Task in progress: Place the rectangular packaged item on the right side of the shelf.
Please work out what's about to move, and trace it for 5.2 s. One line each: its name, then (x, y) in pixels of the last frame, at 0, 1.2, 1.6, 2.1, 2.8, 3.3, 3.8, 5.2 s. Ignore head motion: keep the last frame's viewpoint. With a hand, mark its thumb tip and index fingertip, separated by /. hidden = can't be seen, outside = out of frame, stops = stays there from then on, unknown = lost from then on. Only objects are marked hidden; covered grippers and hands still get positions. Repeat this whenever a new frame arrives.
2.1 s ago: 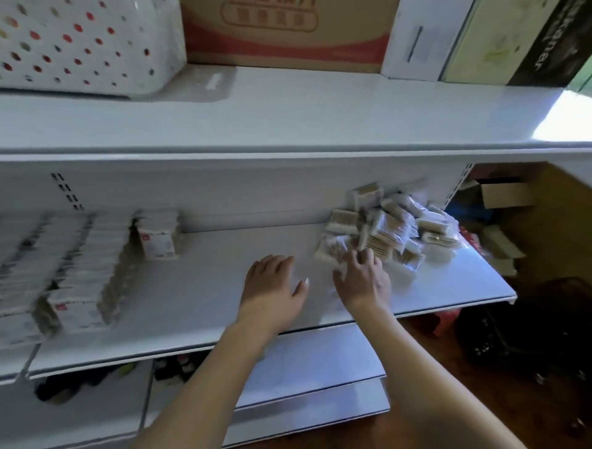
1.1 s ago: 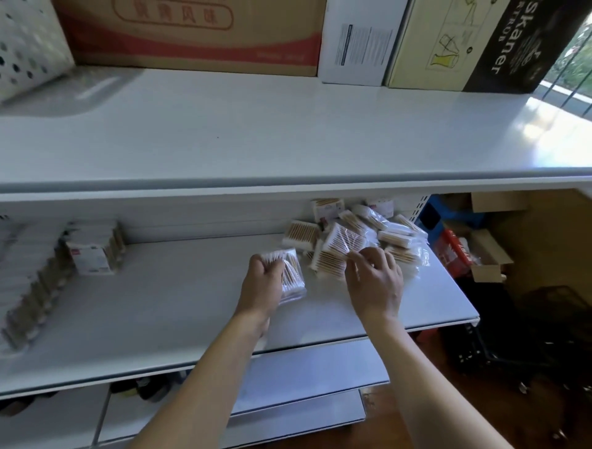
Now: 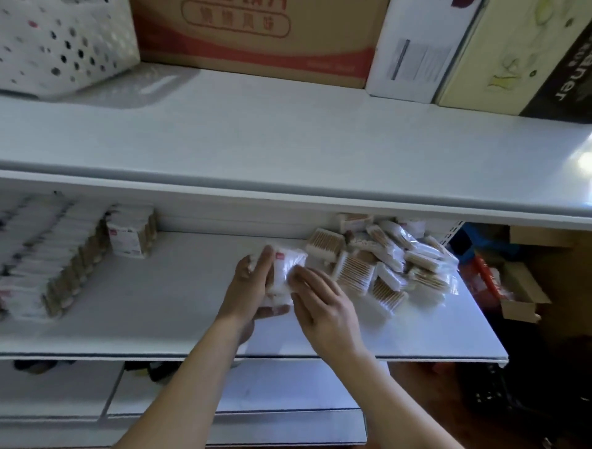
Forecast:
cotton swab pack: (287, 268) (247, 276) (149, 278) (112, 244) (106, 247) hidden hidden hidden
cotton swab pack: hidden (212, 291) (106, 304) (17, 289) outside (51, 259) (110, 256) hidden
cotton swab pack: hidden hidden hidden hidden hidden (14, 261) outside (59, 261)
left hand: (276, 251)/(273, 256) (219, 272)/(202, 261) (97, 284)/(86, 268) outside outside (6, 244)/(9, 223) outside (36, 244)/(18, 228)
right hand: (298, 287)/(292, 277) (264, 281)/(248, 281) (155, 300)/(153, 264) (127, 239)/(125, 227) (116, 242)/(126, 221) (50, 261)/(58, 254) (116, 260)/(119, 241) (80, 253)/(78, 233)

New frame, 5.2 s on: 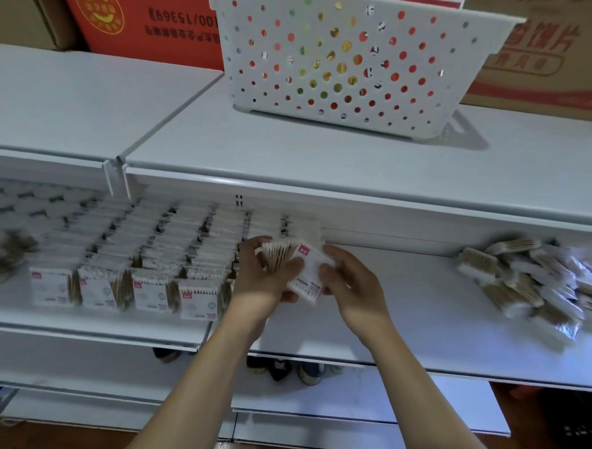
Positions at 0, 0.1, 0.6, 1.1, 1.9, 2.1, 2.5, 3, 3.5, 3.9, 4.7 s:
cotton swab pack: (277, 255) (274, 255) (251, 269) (301, 268) (314, 278) (297, 285) (298, 287) (298, 287) (298, 287) hidden hidden
cotton swab pack: hidden hidden hidden hidden hidden hidden hidden hidden hidden (588, 311) outside
cotton swab pack: hidden hidden hidden hidden hidden hidden hidden (556, 320) (556, 320) (546, 333) (573, 338)
left hand: (296, 256)/(273, 239) (283, 251)/(265, 240) (240, 259)/(233, 243) (284, 275)/(293, 254) (273, 269)/(266, 247) (283, 301)/(268, 255) (292, 289)/(279, 253) (426, 323)/(399, 293) (557, 342)/(529, 303) (578, 332)/(539, 327) outside/(590, 318)
right hand: (324, 265)/(321, 247) (324, 263)/(326, 246) (308, 274)/(306, 259) (315, 252)/(296, 270) (319, 280)/(322, 256) (304, 293)/(304, 266) (311, 294)/(323, 260) (455, 324)/(468, 301) (550, 342)/(557, 327) (567, 356)/(573, 350) outside

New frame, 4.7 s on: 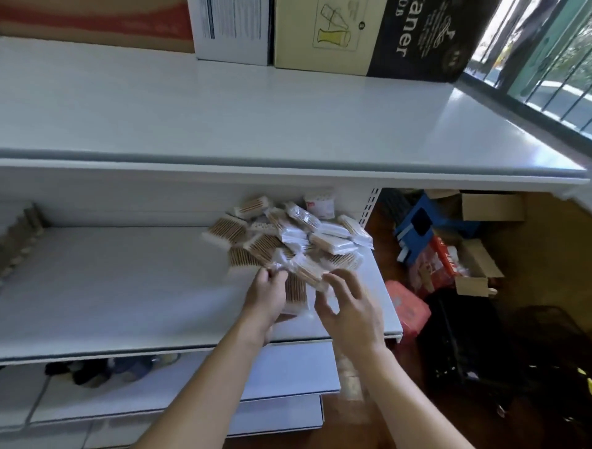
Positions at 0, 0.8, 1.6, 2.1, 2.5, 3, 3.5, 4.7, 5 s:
cotton swab pack: (355, 231) (355, 231) (357, 232) (369, 234) (336, 256) (197, 308) outside outside outside
cotton swab pack: (333, 243) (324, 247) (311, 280) (309, 277) (300, 272) (157, 329) outside outside outside
cotton swab pack: (309, 271) (289, 280) hidden hidden hidden hidden hidden hidden outside
left hand: (292, 262)/(292, 271) (287, 269)/(281, 267) (311, 271)/(293, 259) (310, 267)/(290, 258) (295, 255)/(279, 251) (151, 291)/(161, 285) outside outside outside
right hand: (323, 289)/(326, 279) (332, 262)/(331, 252) (362, 251)/(373, 229) (371, 239)/(371, 229) (346, 266)/(336, 258) (214, 273)/(203, 288) outside outside outside

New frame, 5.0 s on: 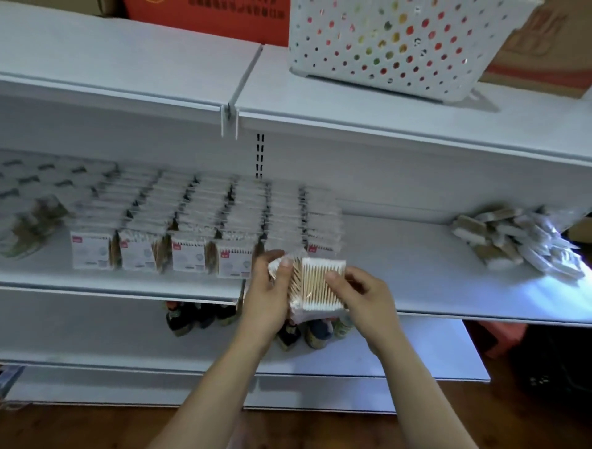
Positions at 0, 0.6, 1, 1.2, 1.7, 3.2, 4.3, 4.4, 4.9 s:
cotton swab pack: (322, 283) (356, 275) (342, 264) (321, 264) (328, 264) hidden hidden hidden hidden
cotton swab pack: (288, 278) (320, 263) (292, 274) (290, 279) (307, 270) (374, 212) (365, 199) stops
cotton swab pack: hidden hidden hidden hidden hidden (386, 242) (382, 229) (398, 220) (391, 214)
left hand: (288, 254)/(286, 251) (337, 266)/(319, 248) (276, 264)/(276, 251) (275, 269)/(275, 256) (298, 255)/(288, 244) (363, 235)/(358, 217) (357, 209)/(360, 215) (369, 198)/(376, 216) (365, 212)/(354, 208)
right hand: (328, 272)/(324, 275) (368, 271)/(368, 248) (348, 261)/(346, 240) (330, 265)/(325, 250) (345, 256)/(344, 245) (381, 213)/(377, 198) (381, 236)/(384, 217) (404, 221)/(411, 207) (397, 219)/(397, 203)

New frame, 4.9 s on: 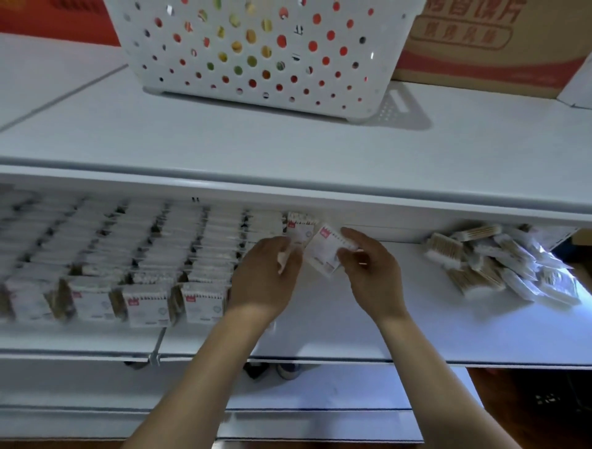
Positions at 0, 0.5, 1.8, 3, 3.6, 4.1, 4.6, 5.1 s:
cotton swab pack: (327, 249) (304, 235) (312, 239) stops
cotton swab pack: hidden hidden hidden hidden hidden hidden (546, 251) (497, 297)
cotton swab pack: hidden hidden hidden (580, 253) (531, 243) (552, 295) (504, 296) (472, 321)
cotton swab pack: hidden hidden hidden (539, 293) (494, 300) hidden hidden hidden
left hand: (298, 247)/(291, 240) (293, 275)/(272, 239) (531, 302)/(487, 276) (547, 284)/(533, 283) (499, 284)/(472, 262) (540, 272)/(501, 271) (482, 284)/(462, 272) (470, 284)/(432, 273)
right hand: (342, 251)/(340, 232) (311, 242)/(309, 226) (527, 300)/(526, 297) (563, 323)/(553, 309) (538, 251)/(530, 247) (554, 308)/(548, 300) (529, 268)/(522, 257) (511, 288)/(515, 308)

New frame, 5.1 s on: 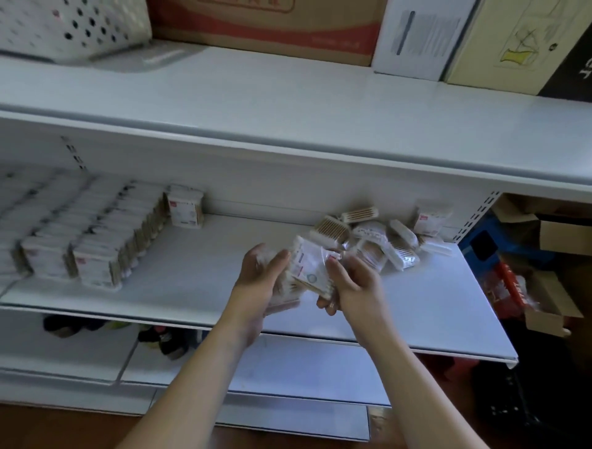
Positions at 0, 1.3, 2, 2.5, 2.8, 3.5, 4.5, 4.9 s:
cotton swab pack: (313, 266) (183, 209) (179, 207) (179, 207) (179, 207) hidden hidden hidden
cotton swab pack: (280, 287) (82, 229) (182, 208) (125, 228) (152, 227) (172, 224) hidden hidden
cotton swab pack: hidden hidden (133, 235) (106, 219) (99, 231) (88, 239) (131, 236) (166, 225)
left hand: (286, 251)/(272, 243) (77, 217)/(71, 208) (131, 211)/(129, 205) (127, 212)/(116, 196) (87, 212)/(95, 198) (78, 219)/(81, 202) (116, 223)/(118, 208) (102, 224)/(97, 203)
right hand: (332, 258)/(332, 279) (192, 217)/(193, 206) (192, 223)/(200, 215) (154, 237)/(158, 214) (179, 231)/(171, 202) (185, 233)/(188, 213) (156, 242)/(143, 231) (178, 229)/(178, 211)

